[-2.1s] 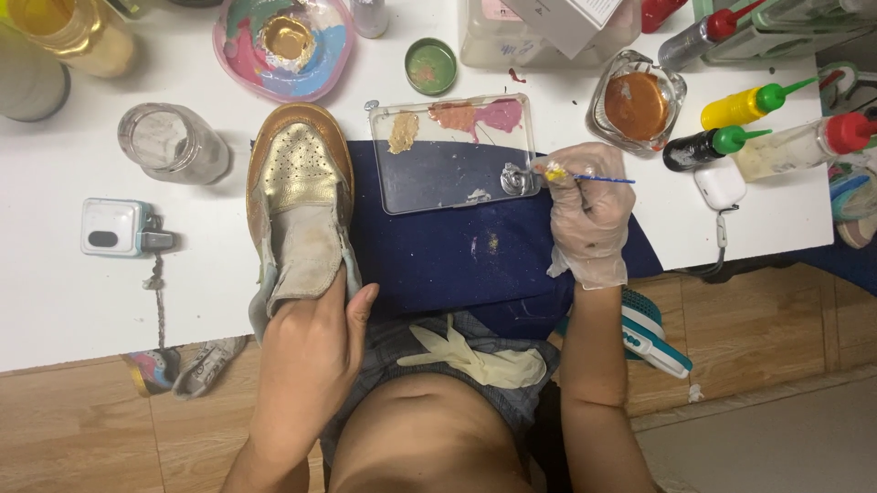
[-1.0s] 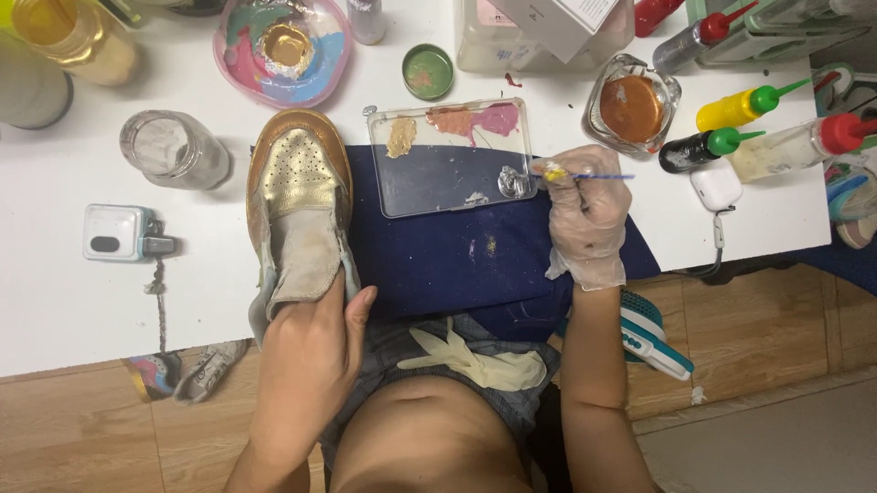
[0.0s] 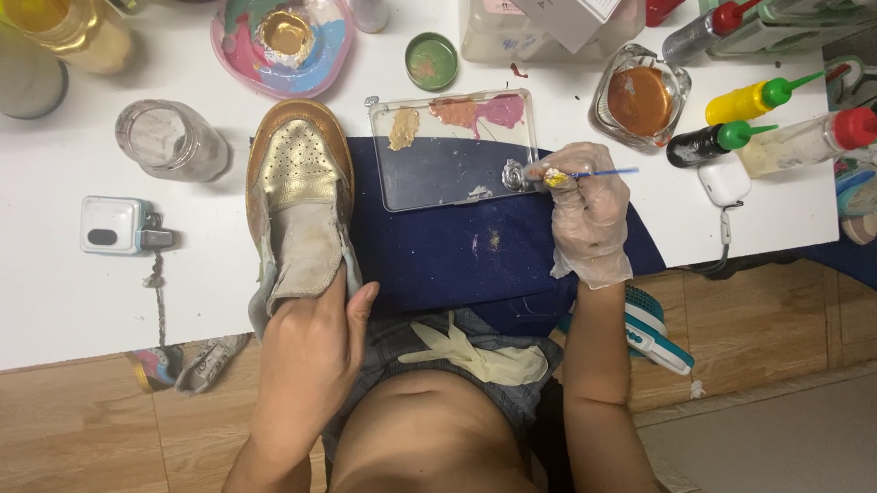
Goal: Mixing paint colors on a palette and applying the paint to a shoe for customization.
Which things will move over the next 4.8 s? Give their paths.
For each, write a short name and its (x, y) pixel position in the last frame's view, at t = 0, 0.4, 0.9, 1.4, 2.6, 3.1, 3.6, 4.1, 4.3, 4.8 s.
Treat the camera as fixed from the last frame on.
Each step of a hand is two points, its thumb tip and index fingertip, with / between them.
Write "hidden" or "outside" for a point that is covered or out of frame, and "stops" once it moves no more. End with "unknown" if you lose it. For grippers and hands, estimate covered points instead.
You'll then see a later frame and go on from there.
gold-toed sneaker: (302, 234) (302, 235) (302, 235) (303, 235) (301, 234) (299, 237) (239, 265) (257, 261) (301, 252) (300, 254)
thin blue paintbrush: (577, 175) (585, 169) (577, 173) (575, 175) (587, 171) (605, 173) (604, 163) (591, 168) (590, 166) (585, 172)
left hand: (368, 291)/(349, 287) (368, 292)/(348, 295) (368, 291)/(348, 292) (368, 293)/(347, 281) (367, 291)/(346, 295) (352, 291)/(346, 301) (218, 319)/(258, 279) (279, 305)/(303, 292) (356, 291)/(337, 269) (352, 315)/(339, 305)
right hand: (561, 173)/(537, 172) (568, 161)/(545, 165) (556, 168)/(542, 170) (551, 169)/(535, 163) (573, 174)/(558, 169) (596, 165)/(566, 170) (579, 149)/(579, 156) (568, 159)/(564, 159) (557, 160)/(574, 169) (565, 165)/(571, 168)

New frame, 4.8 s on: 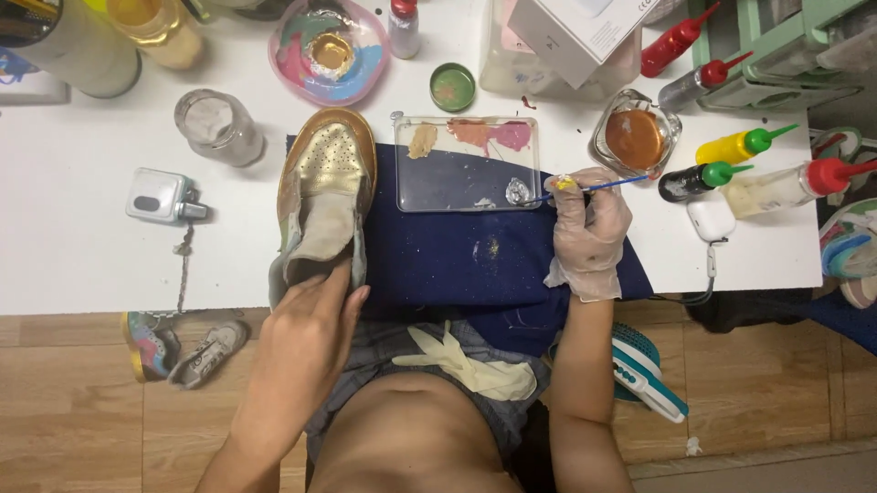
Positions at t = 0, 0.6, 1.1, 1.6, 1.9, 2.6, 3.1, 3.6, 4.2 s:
gold-toed sneaker: (323, 233) (324, 232) (294, 235) (281, 236) (289, 237) (320, 236) (325, 234) stops
thin blue paintbrush: (582, 190) (586, 191) (601, 186) (601, 186) (597, 187) (599, 185) (596, 185) (582, 188) (589, 191)
left hand: (362, 292)/(351, 284) (365, 281)/(352, 292) (291, 294)/(297, 268) (264, 293)/(282, 269) (293, 296)/(301, 265) (320, 289)/(329, 268) (300, 261)/(328, 253) (362, 300)/(343, 283) (371, 274)/(349, 274)
right hand: (565, 183)/(570, 187) (564, 183)/(567, 187) (594, 172)/(590, 168) (590, 173)/(590, 174) (587, 173)/(580, 172) (582, 174)/(573, 174) (579, 176)/(571, 171) (566, 180)/(571, 183) (570, 182)/(567, 190)

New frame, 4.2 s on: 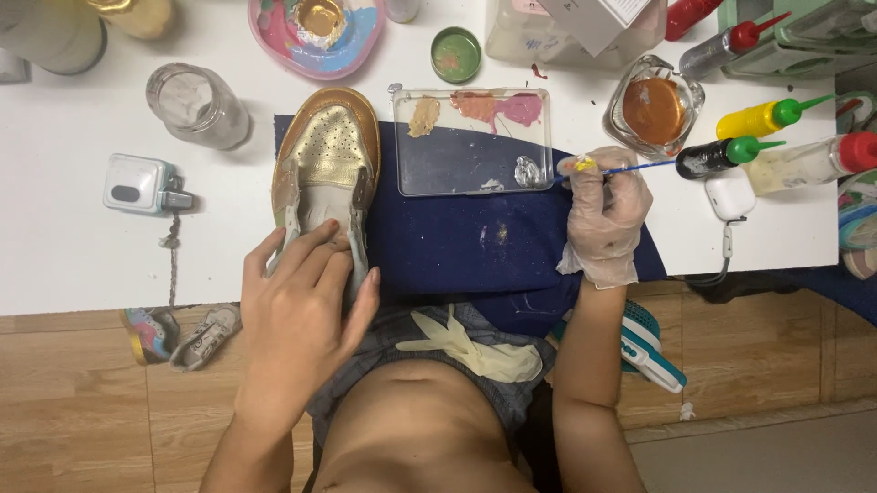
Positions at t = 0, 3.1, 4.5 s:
thin blue paintbrush: (607, 171) (592, 227) (589, 218)
left hand: (374, 268)/(350, 268) outside (528, 280)/(538, 281)
right hand: (587, 162)/(582, 170) (588, 234)/(600, 234) (596, 237)/(601, 231)

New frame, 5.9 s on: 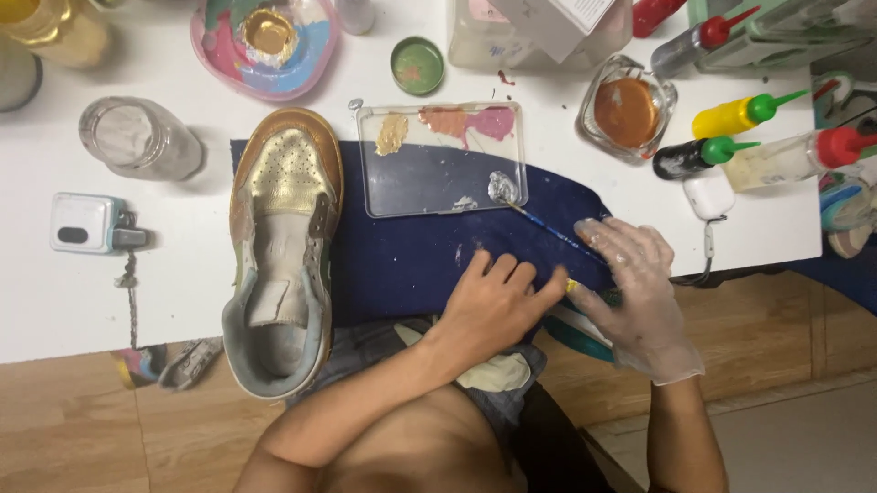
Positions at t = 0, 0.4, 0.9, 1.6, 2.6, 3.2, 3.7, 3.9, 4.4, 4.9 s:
black paint bottle: (678, 159) (678, 159) (691, 161) (511, 388) (533, 303) (580, 197) (581, 195) (579, 192) (577, 184) (578, 184)
green nozzle cap: (721, 149) (721, 149) (727, 151) (502, 417) (273, 436) outside (3, 292) stops
left hand: (527, 280)/(568, 267) (528, 280)/(575, 259) (490, 359)/(524, 350) (497, 409)/(507, 395) (225, 464)/(243, 455) outside outside stops
right hand: (560, 286)/(584, 231) (598, 294)/(623, 237) (681, 150)/(718, 143) (485, 410)/(483, 360) (490, 301)/(517, 258) (562, 195)/(572, 156) (617, 185)/(575, 153) (615, 192)/(572, 153) (620, 182)/(566, 146) (611, 165)/(565, 148)

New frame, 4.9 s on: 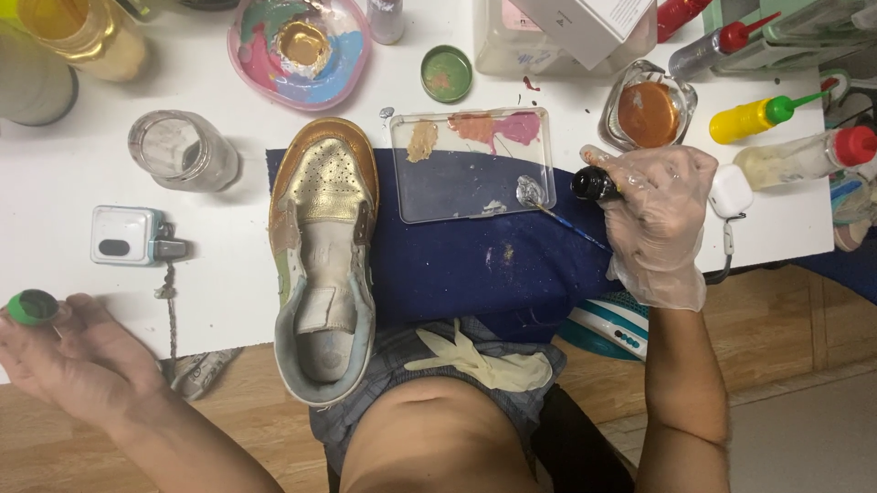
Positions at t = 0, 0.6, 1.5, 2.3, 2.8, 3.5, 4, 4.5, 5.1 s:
left hand: (9, 320)/(0, 323) (6, 320)/(2, 327) (5, 319)/(9, 324) (0, 317)/(14, 325) (0, 318)/(10, 324) (3, 316)/(11, 325) (0, 318)/(11, 326) (1, 317)/(16, 328) (0, 317)/(20, 326)
right hand: (632, 166)/(589, 150) (628, 171)/(587, 151) (625, 184)/(584, 154) (627, 184)/(583, 153) (631, 176)/(583, 151) (593, 165)/(581, 151) (578, 168)/(580, 151) (577, 178)/(582, 151) (581, 184)/(602, 146)

